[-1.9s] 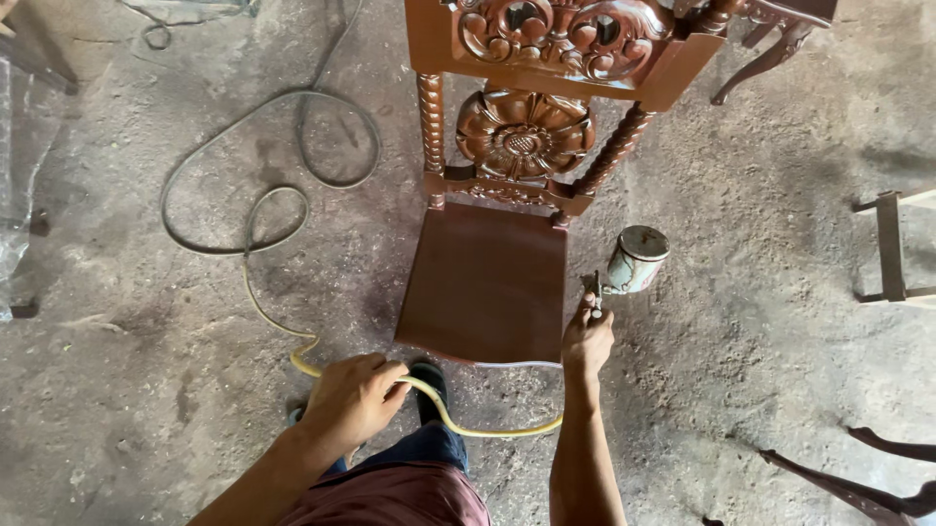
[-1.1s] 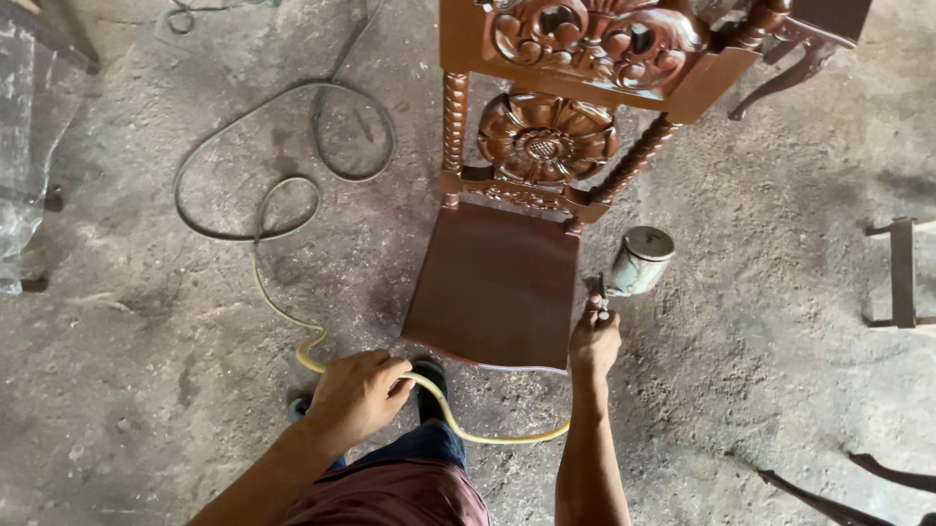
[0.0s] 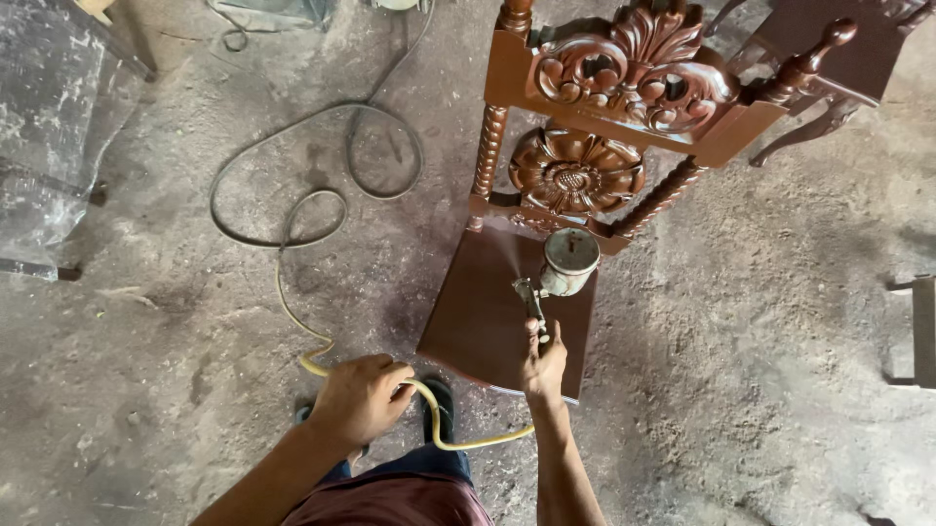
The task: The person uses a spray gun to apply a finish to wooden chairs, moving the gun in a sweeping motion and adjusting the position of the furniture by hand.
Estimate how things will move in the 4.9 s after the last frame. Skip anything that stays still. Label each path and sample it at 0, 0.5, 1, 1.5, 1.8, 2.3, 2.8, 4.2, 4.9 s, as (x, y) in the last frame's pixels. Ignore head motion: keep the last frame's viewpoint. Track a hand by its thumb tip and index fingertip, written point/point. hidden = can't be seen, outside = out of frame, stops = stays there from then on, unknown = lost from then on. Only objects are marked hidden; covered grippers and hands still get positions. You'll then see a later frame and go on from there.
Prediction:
metal spray gun with paint cup: (556, 279) (563, 295) (542, 298) (545, 296) (542, 295) (590, 298) (596, 306) (906, 49) outside
long yellow air hose: (310, 364) (310, 363) (312, 365) (311, 362) (311, 364) (309, 360) (312, 362) (293, 403) (311, 382)
left hand: (411, 390)/(406, 378) (413, 390)/(404, 384) (412, 393)/(406, 385) (414, 386)/(408, 377) (414, 392)/(408, 384) (413, 381)/(407, 370) (415, 382)/(411, 369) (400, 400)/(395, 384) (453, 384)/(440, 364)
right hand: (530, 321)/(536, 323) (531, 338)/(538, 343) (512, 341)/(533, 334) (516, 343)/(532, 337) (512, 341)/(530, 330) (546, 345)/(561, 328) (553, 358)/(561, 343) (825, 156)/(758, 193) outside/(857, 184)

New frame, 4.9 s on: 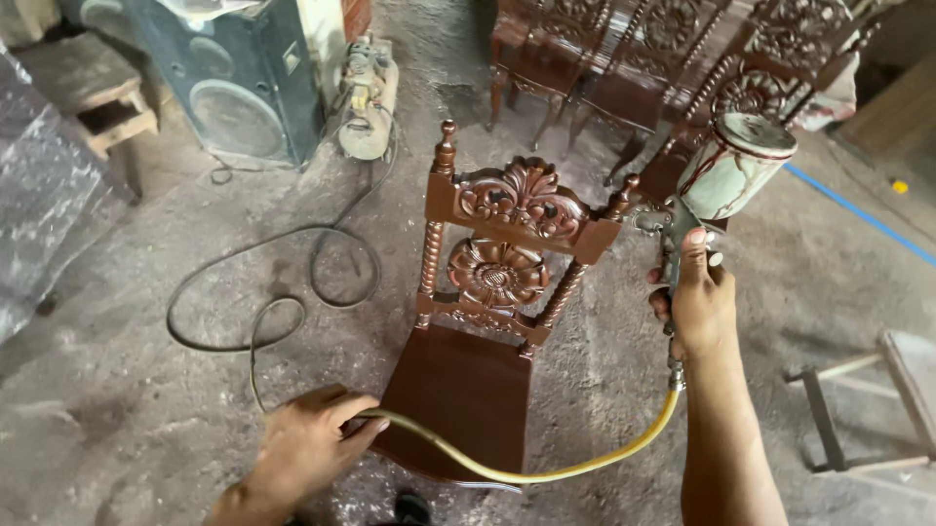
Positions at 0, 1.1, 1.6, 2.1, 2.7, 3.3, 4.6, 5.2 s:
metal spray gun with paint cup: (714, 193) (688, 253) (686, 261) (604, 210) (593, 179) (685, 349) (563, 379) (536, 371)
long yellow air hose: (263, 409) (274, 403) (291, 399) (255, 414) (253, 426) (277, 400) (250, 429) (199, 455)
left hand: (385, 421)/(376, 405) (390, 422)/(385, 398) (404, 418)/(397, 394) (376, 426)/(367, 404) (361, 428)/(351, 420) (380, 434)/(373, 411) (349, 464)/(351, 447) (296, 461)/(297, 444)
right hand: (698, 232)/(668, 261) (668, 309)/(633, 323) (658, 313)/(637, 333) (574, 277)/(565, 296) (554, 246)/(551, 242) (637, 401)/(623, 397) (529, 422)/(527, 422) (499, 415)/(497, 419)

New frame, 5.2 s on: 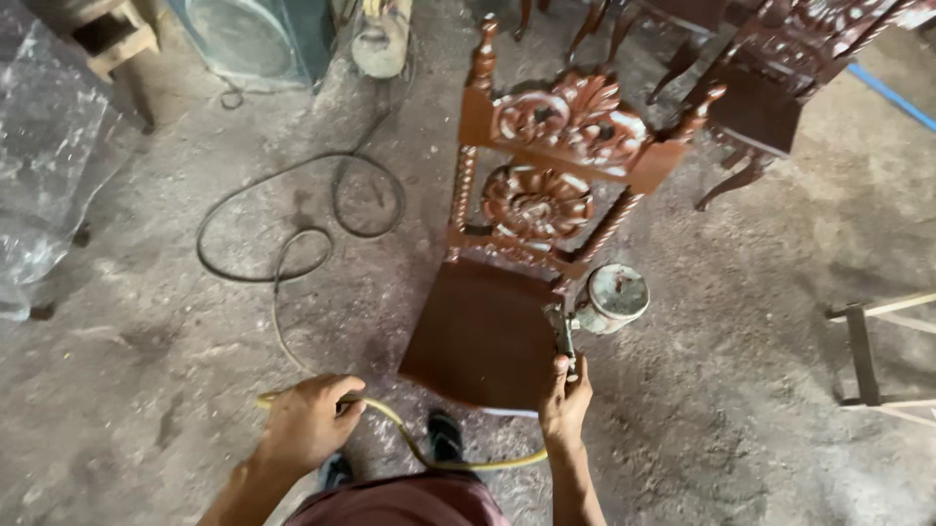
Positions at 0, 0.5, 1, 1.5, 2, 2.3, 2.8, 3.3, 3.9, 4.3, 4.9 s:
metal spray gun with paint cup: (595, 311) (652, 373) (586, 407) (494, 321) (512, 319) (523, 350) (481, 353) (476, 466) (402, 393) (374, 352) (378, 336)
long yellow air hose: (268, 399) (242, 368) (164, 313) (181, 243) (196, 211) (204, 205) (228, 179) (259, 176) (276, 161) (237, 156) (261, 224)
left hand: (361, 402)/(359, 386) (274, 403)/(268, 389) (255, 348)/(254, 333) (251, 286)/(254, 275) (246, 267)/(250, 260) (251, 258)/(256, 251) (272, 234)/(281, 226) (262, 234)/(278, 227) (259, 222)/(271, 217) (236, 207)/(239, 205) (255, 219)/(259, 211)
right hand: (559, 356)/(552, 359) (605, 394)/(581, 387) (545, 419)/(529, 411) (469, 339)/(467, 350) (474, 327)/(482, 343) (489, 347)/(493, 370) (438, 368)/(438, 365) (423, 451)/(423, 453) (348, 384)/(362, 400) (316, 353)/(345, 363) (333, 345)/(347, 358)

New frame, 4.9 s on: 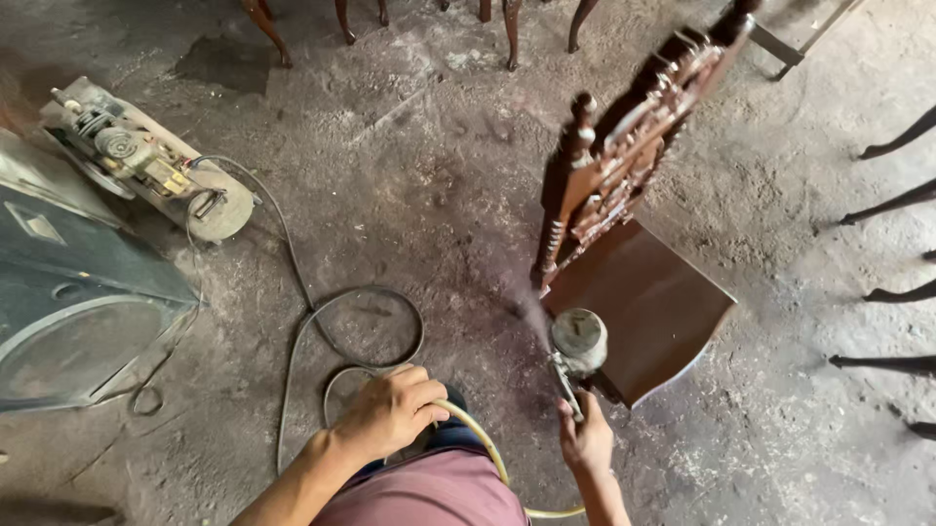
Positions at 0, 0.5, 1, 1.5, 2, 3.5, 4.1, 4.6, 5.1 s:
metal spray gun with paint cup: (575, 355) (650, 350) (607, 295) (576, 361) (576, 161) outside outside outside outside
long yellow air hose: (456, 412) (420, 285) (476, 105) (500, 74) outside outside (650, 100) outside (613, 5)
left hand: (446, 415)/(435, 405) (405, 279)/(411, 265) (472, 84)/(477, 77) (506, 51)/(510, 47) outside outside (650, 55)/(652, 79) outside outside/(681, 0)
right hand: (563, 402)/(575, 396) (585, 391)/(612, 358) (520, 286)/(540, 307) (496, 303)/(505, 320) (518, 131)/(528, 157) outside outside outside outside

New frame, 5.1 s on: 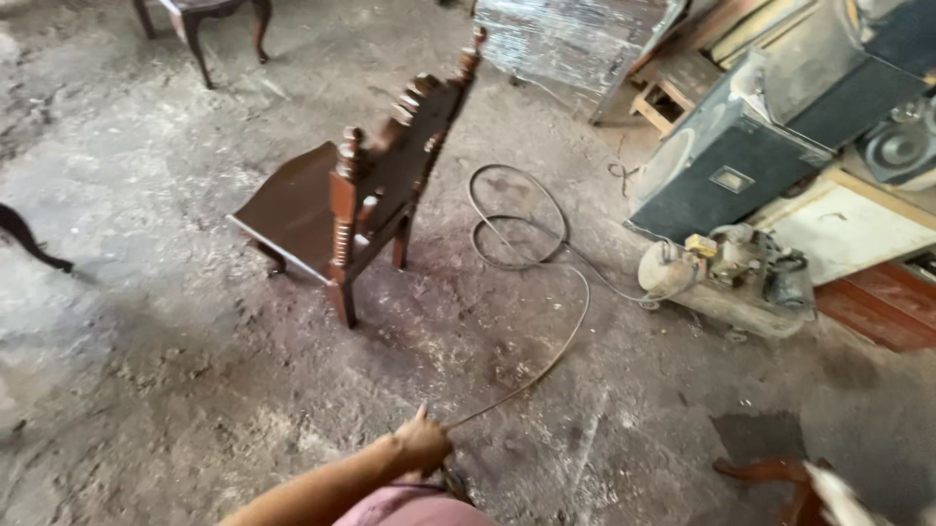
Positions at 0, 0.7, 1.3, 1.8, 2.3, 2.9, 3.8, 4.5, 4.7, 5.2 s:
metal spray gun with paint cup: (841, 500) (456, 267) (385, 259) (442, 313) (377, 323) (356, 389) (408, 387) (420, 400) stops
long yellow air hose: (515, 393) (307, 443) (262, 483) outside (258, 463) (258, 425) (238, 400) (233, 395) (239, 394) (248, 394)
left hand: (435, 475)/(435, 460) (325, 515)/(340, 505) unknown
right hand: (692, 472)/(663, 443) (409, 367)/(406, 367) (326, 331)/(319, 339) (349, 352)/(340, 354) (311, 400)/(319, 398) (289, 448)/(325, 435) (375, 441)/(405, 401) (374, 455)/(415, 404) (373, 457)/(414, 407) (386, 449)/(417, 407)

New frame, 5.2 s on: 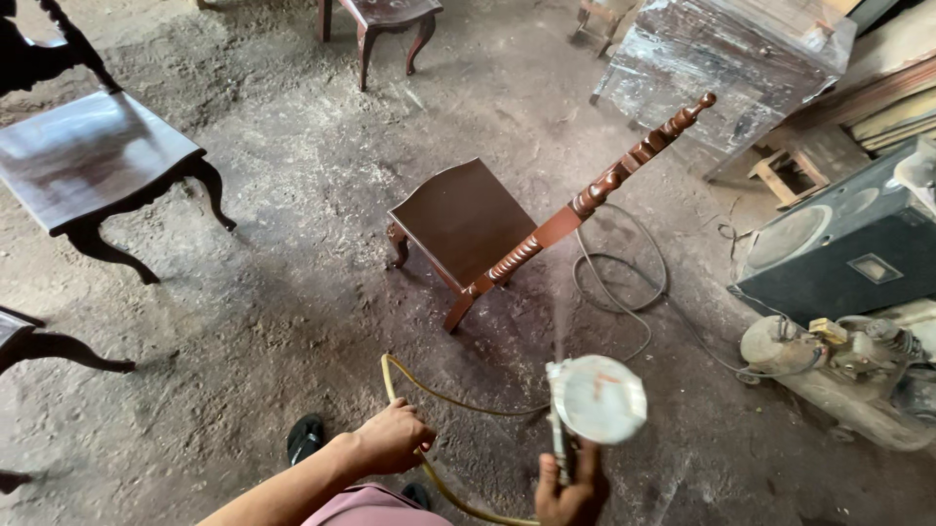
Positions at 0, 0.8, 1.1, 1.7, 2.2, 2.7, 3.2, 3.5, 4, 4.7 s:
metal spray gun with paint cup: (586, 409) (474, 381) (436, 382) (433, 382) (413, 324) (544, 520) (454, 377) (392, 323) stops
long yellow air hose: (396, 365) (368, 351) (346, 331) (305, 360) (337, 331) (355, 343) (329, 330) (311, 335) stops
left hand: (419, 461)/(420, 452) (362, 456)/(364, 450) (319, 419)/(319, 415) (311, 385)/(311, 384) (344, 376)/(346, 375) (371, 399)/(372, 394) (344, 375)/(346, 375) (326, 379)/(330, 378) (325, 389)/(326, 385) (325, 388)/(324, 383)
right hand: (553, 450)/(580, 418) (454, 416)/(467, 407) (403, 385)/(415, 384) (402, 366)/(414, 368) (387, 353)/(396, 351) (521, 516)/(522, 504) (421, 401)/(422, 397) (368, 352)/(378, 347) (358, 355)/(371, 350) (358, 350)/(376, 344)

